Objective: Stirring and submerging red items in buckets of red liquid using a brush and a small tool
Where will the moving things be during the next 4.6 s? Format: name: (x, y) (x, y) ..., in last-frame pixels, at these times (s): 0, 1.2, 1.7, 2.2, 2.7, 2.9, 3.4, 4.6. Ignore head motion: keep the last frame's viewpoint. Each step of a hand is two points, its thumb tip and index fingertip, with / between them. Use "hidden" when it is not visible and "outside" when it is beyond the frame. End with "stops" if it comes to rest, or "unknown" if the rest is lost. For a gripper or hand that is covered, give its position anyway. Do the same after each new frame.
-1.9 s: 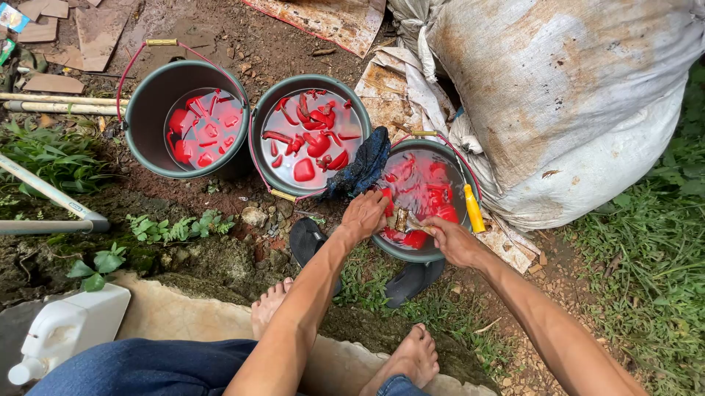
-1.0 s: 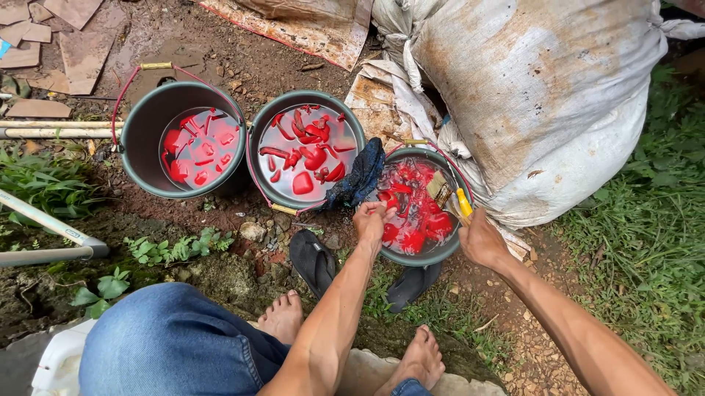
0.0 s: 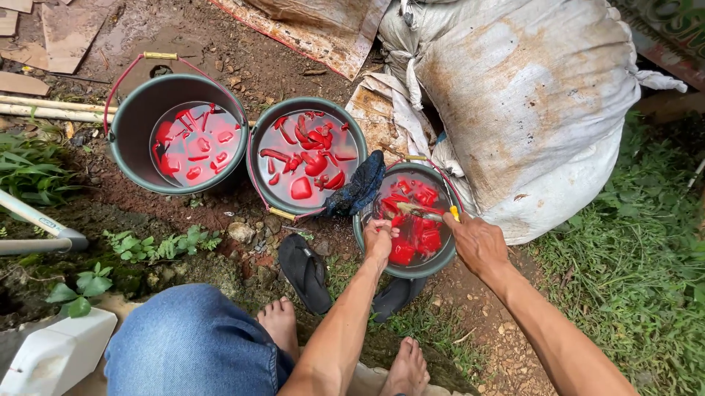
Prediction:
paintbrush with pale bristles: (424, 213) (406, 228) (430, 213) (417, 213) (420, 214) (450, 197) (439, 199) (414, 211)
curved red plastic piece: hidden (388, 240) (391, 233) (388, 229) (390, 226) (395, 220) (394, 212) (380, 197)
left hand: (387, 221)/(388, 221) (394, 240)/(394, 238) (390, 237)/(390, 234) (390, 232)/(389, 227) (397, 226)/(398, 221) (397, 224)/(397, 219) (397, 222)/(393, 216) (385, 215)/(382, 209)
right hand: (465, 223)/(451, 219) (438, 231)/(429, 227) (468, 220)/(453, 208) (461, 214)/(444, 211) (463, 214)/(448, 210) (481, 206)/(478, 203) (460, 227)/(457, 225) (442, 236)/(434, 227)

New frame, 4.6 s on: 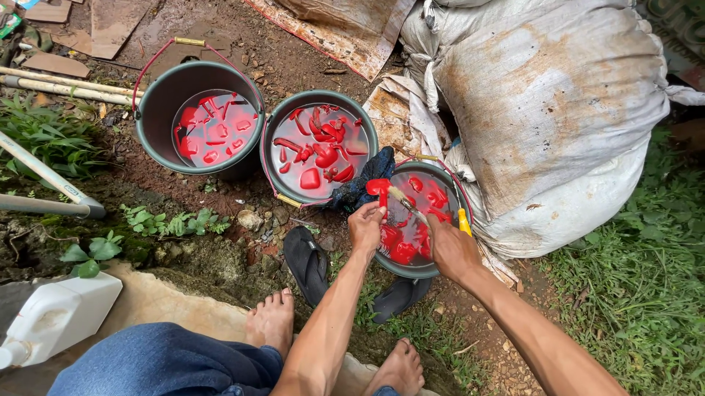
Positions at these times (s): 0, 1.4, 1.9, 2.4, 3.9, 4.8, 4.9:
paintbrush with pale bristles: (410, 206) (415, 209) (425, 210) (430, 200) (412, 211) (407, 220) (423, 217)
curved red plastic piece: (380, 191) (383, 199) (380, 203) (383, 198) (387, 219) stops
left hand: (383, 210)/(381, 203) (382, 205)/(388, 203) (372, 207)/(383, 210) (383, 210)/(386, 215) (392, 223)/(393, 215) (390, 225)/(390, 225) (384, 226)/(389, 225)
right hand: (434, 233)/(429, 225) (444, 229)/(429, 212) (449, 233)/(440, 219) (452, 227)/(444, 211) (443, 230)/(438, 224) (452, 234)/(428, 225) (460, 230)/(440, 220)

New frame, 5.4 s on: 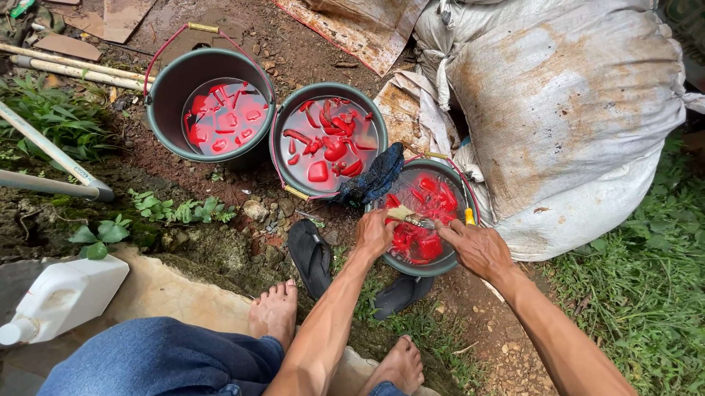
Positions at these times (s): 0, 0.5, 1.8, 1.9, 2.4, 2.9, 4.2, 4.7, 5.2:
paintbrush with pale bristles: (418, 220) (431, 215) (433, 217) (420, 225) (437, 208) (448, 214) (448, 200) (442, 206) (428, 214)
curved red plastic piece: (393, 208) (394, 211) (398, 207) (401, 202) (403, 204) (402, 204) (406, 195) (403, 199) (401, 200)
left hand: (394, 224)/(393, 224) (395, 224)/(393, 225) (395, 221)/(401, 219) (396, 221)/(403, 218) (400, 217)/(403, 215) (396, 216)/(400, 214) (398, 210)/(403, 207) (400, 215)/(403, 212) (401, 218)/(405, 215)
right hand: (464, 235)/(438, 224) (469, 234)/(449, 221) (470, 235)/(457, 223) (467, 236)/(445, 224) (476, 225)/(465, 217) (474, 230)/(471, 227) (468, 214)/(478, 218) (468, 220)/(479, 221) (453, 225)/(464, 224)

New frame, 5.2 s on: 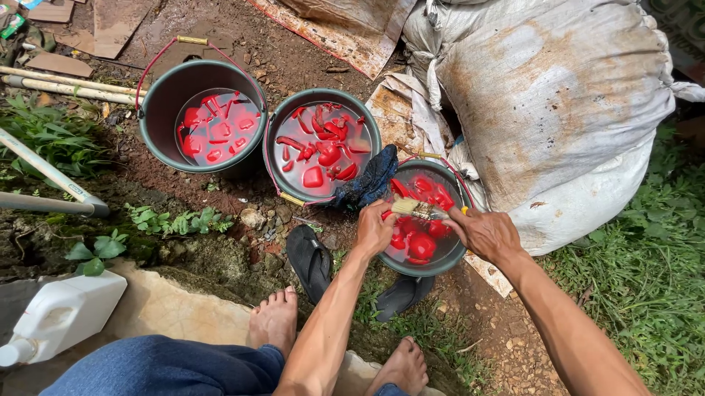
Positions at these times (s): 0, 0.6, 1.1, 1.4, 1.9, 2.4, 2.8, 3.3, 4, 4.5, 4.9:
paintbrush with pale bristles: (424, 211) (451, 201) (463, 205) (452, 203) (455, 202) (457, 216) (440, 235) (441, 234) (440, 235) (435, 238) (435, 245)
yellow-handled screwdriver: (464, 210) (464, 210) (464, 210) (463, 178) (460, 176) (441, 186) (400, 206) (382, 215) (387, 222) stops
curved red plastic piece: (397, 199) (399, 200) (397, 202) (392, 201) (387, 195) (385, 190) (380, 180) (385, 176) (381, 173) stops
left hand: (397, 216)/(401, 214) (394, 215)/(398, 210) (392, 217)/(398, 214) (388, 215)/(393, 211) (382, 209)/(387, 205) (384, 203)/(389, 201) (382, 195)/(384, 192) (383, 194)/(384, 191) (384, 184)/(382, 197) stops
right hand: (449, 221)/(460, 220) (470, 218)/(478, 223) (469, 226)/(472, 232) (466, 227)/(463, 207) (470, 225)/(465, 215) (465, 232)/(456, 216) (451, 255)/(438, 233) (457, 256)/(445, 233) (457, 254)/(444, 230) (459, 255)/(442, 232) (465, 255)/(444, 231)

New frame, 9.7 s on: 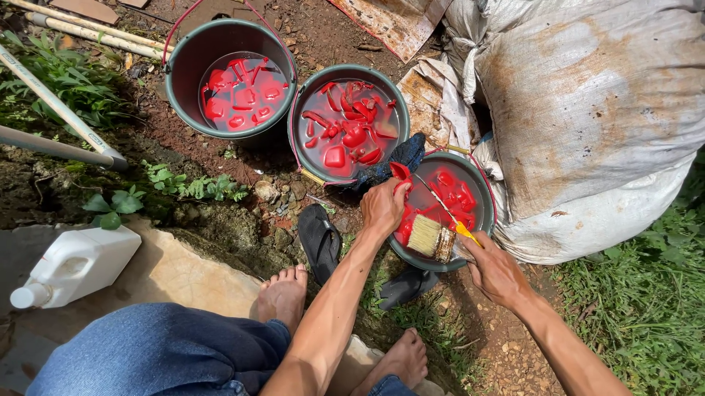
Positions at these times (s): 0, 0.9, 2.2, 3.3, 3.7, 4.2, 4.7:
paintbrush with pale bristles: (444, 244) (446, 242) (443, 242) (456, 230) (476, 207) (476, 213) (460, 215)
yellow-handled screwdriver: (457, 223) (458, 222) (456, 220) (471, 216) (494, 206) (496, 206) (502, 204)
curved red plastic piece: (401, 173) (401, 172) (399, 173) (402, 175) (409, 180) (406, 190) (406, 194)
left hand: (408, 185)/(405, 191) (408, 184)/(404, 190) (407, 184)/(403, 192) (406, 184)/(404, 190) (404, 198)/(409, 195) (401, 206)/(405, 201) (403, 209)/(406, 207)
right hand: (477, 263)/(456, 236) (479, 262)/(459, 237) (478, 260)/(457, 234) (482, 254)/(469, 231) (497, 234)/(490, 215) (490, 233)/(491, 222) (470, 229)/(473, 230)

